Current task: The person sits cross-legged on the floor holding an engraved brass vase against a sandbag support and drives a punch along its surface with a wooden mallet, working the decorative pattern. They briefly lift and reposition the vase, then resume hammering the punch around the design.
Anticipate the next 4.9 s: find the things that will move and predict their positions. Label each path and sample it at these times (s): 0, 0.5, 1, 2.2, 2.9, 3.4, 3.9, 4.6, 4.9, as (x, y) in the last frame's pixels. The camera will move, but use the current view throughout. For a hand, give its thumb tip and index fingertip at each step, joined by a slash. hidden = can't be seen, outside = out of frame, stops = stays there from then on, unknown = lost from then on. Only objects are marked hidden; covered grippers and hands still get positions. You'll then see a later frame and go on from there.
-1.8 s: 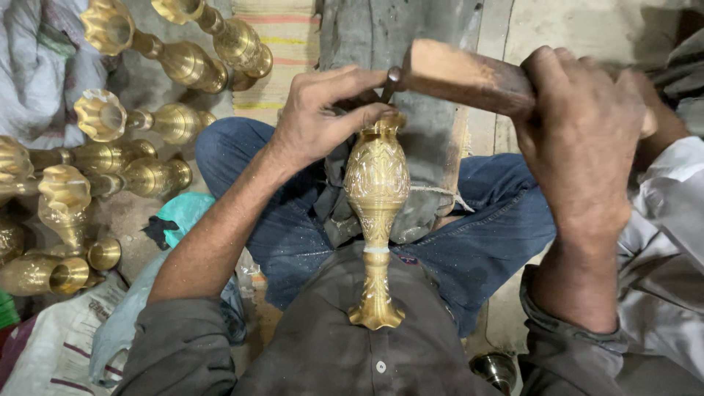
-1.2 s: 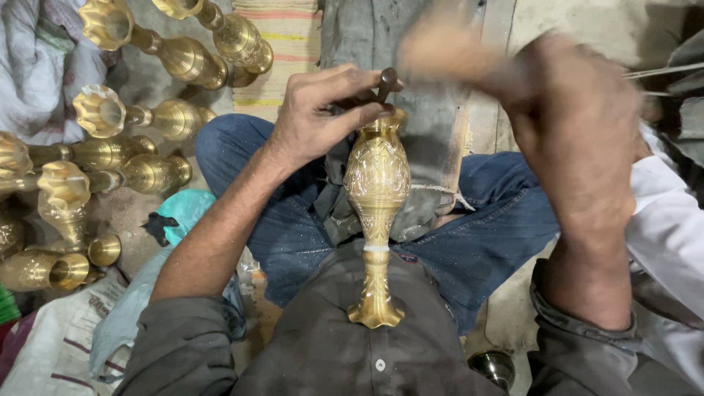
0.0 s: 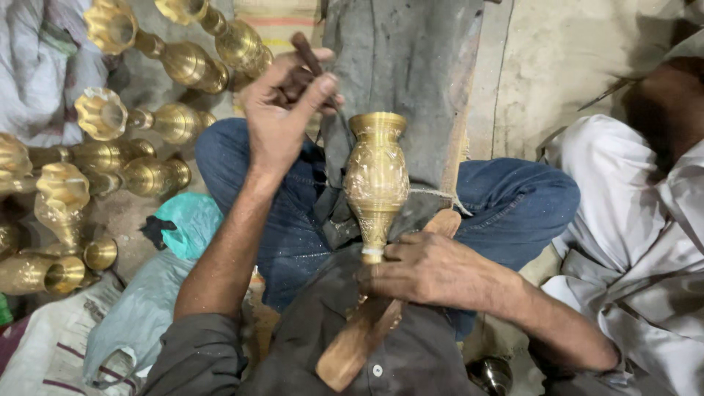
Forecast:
dark metal punch: (317, 70) (401, 92) (405, 97) (408, 95) (412, 96) (405, 97) (398, 97) (395, 97) (375, 92)
wooden mallet: (385, 305) (377, 307) (490, 102) (507, 99) (534, 91) (542, 85) (504, 99) (511, 92) (505, 90)
left hand: (328, 82)/(324, 54) (400, 117)/(399, 77) (400, 121)/(400, 84) (397, 120)/(401, 82) (402, 123)/(410, 84) (397, 121)/(407, 82) (395, 120)/(398, 82) (386, 121)/(392, 88) (375, 115)/(384, 82)
right hand: (400, 292)/(369, 278) (389, 295)/(368, 290) (491, 128)/(509, 95) (510, 114)/(532, 100) (503, 105)/(533, 100) (503, 98)/(545, 75) (511, 117)/(531, 99) (522, 105)/(538, 91) (499, 99)/(523, 90)

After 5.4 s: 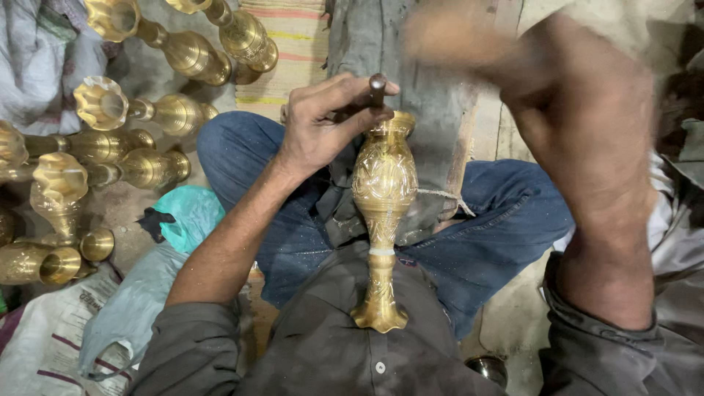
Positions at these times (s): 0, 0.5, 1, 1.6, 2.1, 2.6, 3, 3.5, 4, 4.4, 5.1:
dark metal punch: (377, 95) (376, 94) (297, 78) (334, 84) (420, 99) (429, 107) (430, 101) (427, 99) (426, 100) (424, 98) (420, 91)
wooden mallet: (517, 68) (528, 81) (406, 298) (437, 318) (407, 291) (544, 127) (517, 131) (559, 121) (543, 113) (540, 112) (513, 118)
left hand: (386, 117)/(391, 88) (385, 113)/(387, 77) (311, 85)/(304, 59) (347, 97)/(345, 67) (412, 123)/(419, 88) (420, 128)/(435, 92) (417, 123)/(431, 89) (414, 126)/(427, 89) (415, 124)/(427, 89) (412, 123)/(425, 86) (410, 119)/(417, 82)
right hand: (521, 89)/(542, 70) (532, 88)/(542, 71) (412, 277)/(368, 260) (451, 307)/(405, 285) (415, 296)/(393, 274) (513, 131)/(556, 109) (517, 139)/(533, 124) (522, 126)/(555, 108) (515, 130)/(545, 119) (514, 128)/(540, 127) (518, 130)/(537, 119)

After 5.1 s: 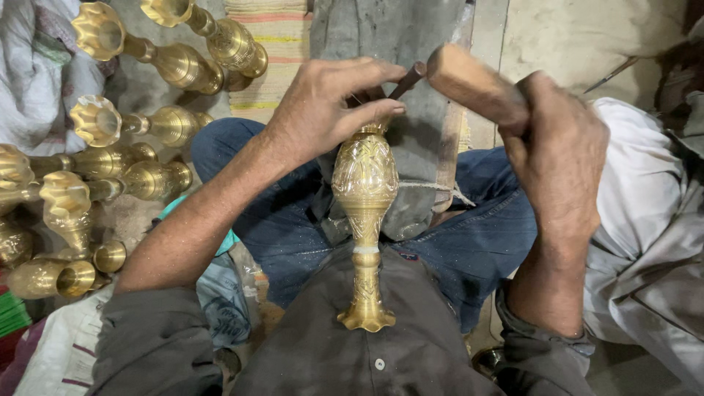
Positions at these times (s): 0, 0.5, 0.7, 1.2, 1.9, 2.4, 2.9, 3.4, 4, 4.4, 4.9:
dark metal punch: (405, 85) (383, 89) (379, 85) (381, 86) (373, 94) (367, 87) (361, 90) (361, 92) (355, 96) (345, 90) (351, 99)
wooden mallet: (504, 105) (507, 80) (557, 42) (510, 60) (510, 64) (492, 63) (492, 63) (489, 50) (488, 54) (481, 66) (477, 57)
left hand: (398, 113)/(401, 76) (376, 113)/(382, 77) (375, 112)/(377, 76) (375, 113)/(378, 78) (371, 117)/(381, 88) (367, 107)/(373, 76) (366, 112)/(371, 85) (363, 112)/(366, 89) (363, 116)/(365, 91) (359, 111)/(354, 92) (361, 118)/(360, 93)
right hand: (510, 116)/(527, 104) (507, 88)/(527, 71) (504, 72)/(538, 54) (513, 89)/(529, 60) (501, 76)/(517, 58) (507, 87)/(520, 68) (500, 69)/(518, 53) (508, 77)/(516, 55) (494, 60)/(509, 47) (484, 76)/(499, 60) (490, 75)/(500, 51)

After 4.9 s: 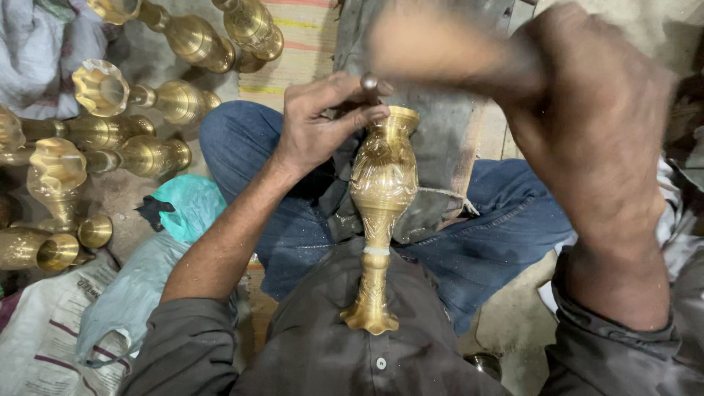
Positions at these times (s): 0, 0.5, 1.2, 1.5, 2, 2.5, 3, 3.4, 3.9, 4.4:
dark metal punch: (372, 95) (291, 62) (412, 87) (406, 87) (409, 85) (411, 84) (403, 93) (411, 89) (408, 86) (401, 84)
wooden mallet: (512, 68) (405, 288) (398, 291) (509, 100) (532, 87) (548, 73) (527, 96) (527, 91) (530, 85) (524, 89)
left hand: (380, 115)/(382, 90) (307, 69)/(299, 47) (405, 116)/(408, 77) (400, 111)/(402, 76) (402, 114)/(403, 77) (402, 112)/(406, 72) (395, 111)/(406, 81) (402, 115)/(414, 80) (396, 114)/(400, 75) (392, 108)/(395, 71)
right hand: (521, 88)/(538, 65) (414, 276)/(371, 260) (419, 285)/(391, 264) (504, 116)/(526, 78) (525, 99)/(557, 81) (526, 103)/(551, 84) (516, 103)/(547, 85) (533, 96)/(553, 87) (529, 109)/(553, 90) (543, 105)/(557, 94)

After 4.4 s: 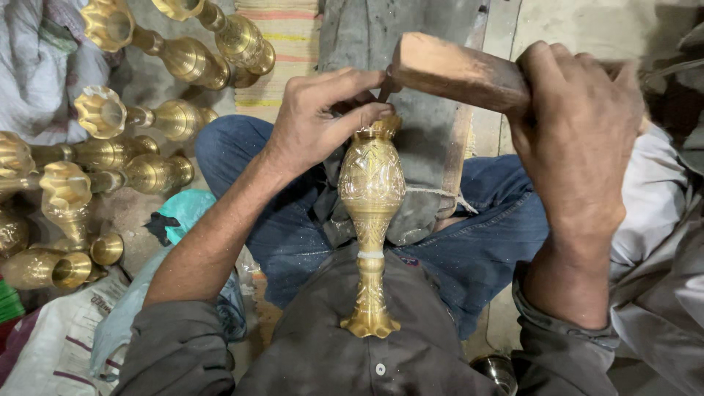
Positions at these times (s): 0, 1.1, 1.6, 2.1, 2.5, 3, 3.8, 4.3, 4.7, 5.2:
dark metal punch: (386, 89) (378, 95) (313, 74) (401, 95) (400, 95) (401, 91) (391, 89) (396, 99) (394, 92) (391, 93)
wooden mallet: (508, 86) (498, 85) (383, 307) (393, 301) (522, 76) (512, 93) (518, 95) (507, 101) (504, 95) (509, 94)
left hand: (379, 113)/(379, 77) (369, 114)/(371, 82) (324, 83)/(321, 58) (397, 120)/(397, 81) (393, 121)/(392, 85) (393, 118)/(393, 81) (387, 114)/(395, 79) (393, 122)/(398, 83) (388, 113)/(389, 76) (388, 115)/(388, 78)
right hand: (529, 100)/(540, 88) (518, 96)/(527, 80) (398, 301)/(361, 287) (419, 294)/(387, 274) (539, 101)/(553, 60) (518, 107)/(542, 98) (510, 105)/(535, 94) (514, 103)/(535, 98) (512, 113)/(531, 95) (518, 107)/(534, 90)

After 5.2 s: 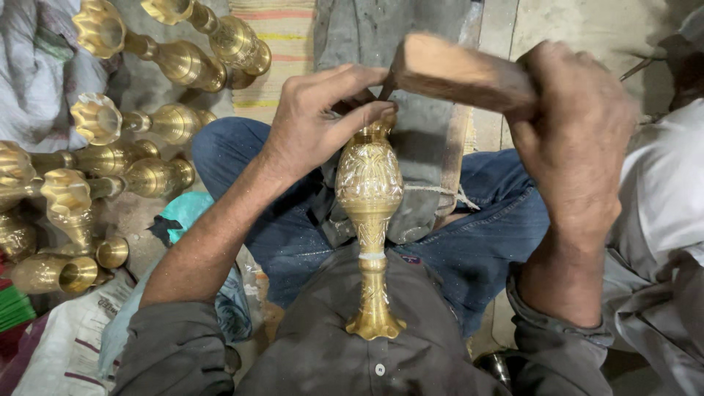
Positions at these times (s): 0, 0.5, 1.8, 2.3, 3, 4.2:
dark metal punch: (387, 89) (388, 88) (362, 94) (325, 79) (383, 82) (409, 87)
wooden mallet: (508, 87) (536, 61) (503, 62) (457, 148) (384, 312) (541, 84)
left hand: (385, 112)/(383, 74) (381, 114)/(384, 76) (370, 115)/(368, 82) (336, 91)/(335, 62) (386, 113)/(388, 74) (403, 116)/(403, 75)
right hand: (518, 100)/(534, 82) (503, 78)/(549, 73) (523, 81)/(538, 68) (477, 148)/(458, 127) (403, 300)/(370, 291) (511, 110)/(524, 98)

